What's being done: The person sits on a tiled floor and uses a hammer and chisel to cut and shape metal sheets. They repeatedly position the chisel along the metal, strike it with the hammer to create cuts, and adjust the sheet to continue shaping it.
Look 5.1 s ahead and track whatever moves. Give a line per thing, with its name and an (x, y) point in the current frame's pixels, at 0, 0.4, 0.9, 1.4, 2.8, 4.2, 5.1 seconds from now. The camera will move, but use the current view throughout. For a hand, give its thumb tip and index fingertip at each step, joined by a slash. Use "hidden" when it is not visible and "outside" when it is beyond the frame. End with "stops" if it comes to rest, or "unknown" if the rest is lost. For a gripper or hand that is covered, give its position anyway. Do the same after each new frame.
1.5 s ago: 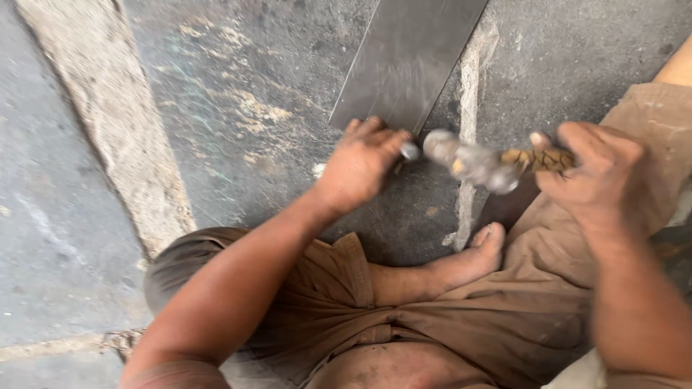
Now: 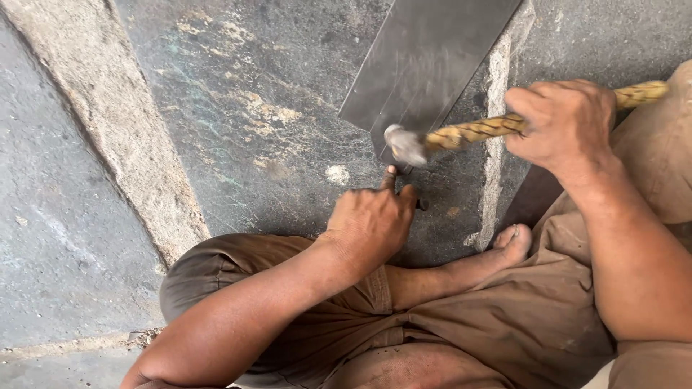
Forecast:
ball-peen hammer with yellow patterned handle: (508, 125) (492, 104) (448, 107) (467, 142) (477, 188) stops
small steel chisel: (411, 199) (416, 202) (417, 199) (440, 218) (351, 118) (380, 168) (305, 128)
left hand: (395, 204)/(401, 189) (398, 204)/(402, 189) (399, 202)/(395, 194) (414, 230)/(420, 218) (377, 134)/(367, 131) (394, 162)/(393, 159) (329, 132)/(331, 127)
right hand: (516, 113)/(532, 121) (509, 99)/(518, 106) (453, 101)/(468, 109) (471, 149)/(461, 143) (423, 137)/(435, 100) outside outside

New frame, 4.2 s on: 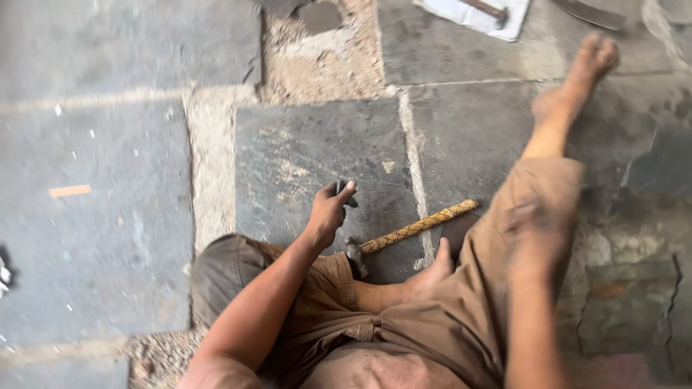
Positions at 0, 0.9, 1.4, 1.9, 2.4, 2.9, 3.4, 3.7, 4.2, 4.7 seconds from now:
ball-peen hammer with yellow patterned handle: (409, 230) (409, 230) (409, 230) (409, 230) (409, 230) (408, 227) (438, 193) (458, 204) (455, 192) (464, 188)
small steel chisel: (345, 193) (306, 149) (306, 166) (307, 164) (273, 137) (313, 164) (307, 191) (329, 167) (335, 153) (316, 173)
light gray metal sheet with cut corners: hidden hidden hidden hidden (303, 131) (313, 144) (320, 150) (321, 146) (319, 149) (297, 176)
left hand: (351, 185)/(353, 193) (315, 139)/(318, 152) (309, 151)/(312, 161) (308, 154)/(308, 162) (279, 128)/(274, 133) (320, 167)/(313, 143) (320, 192)/(304, 191) (340, 191)/(334, 150) (334, 195)/(338, 127) (335, 210)/(308, 149)
right hand: (517, 207)/(521, 199) (345, 129)/(345, 80) unknown

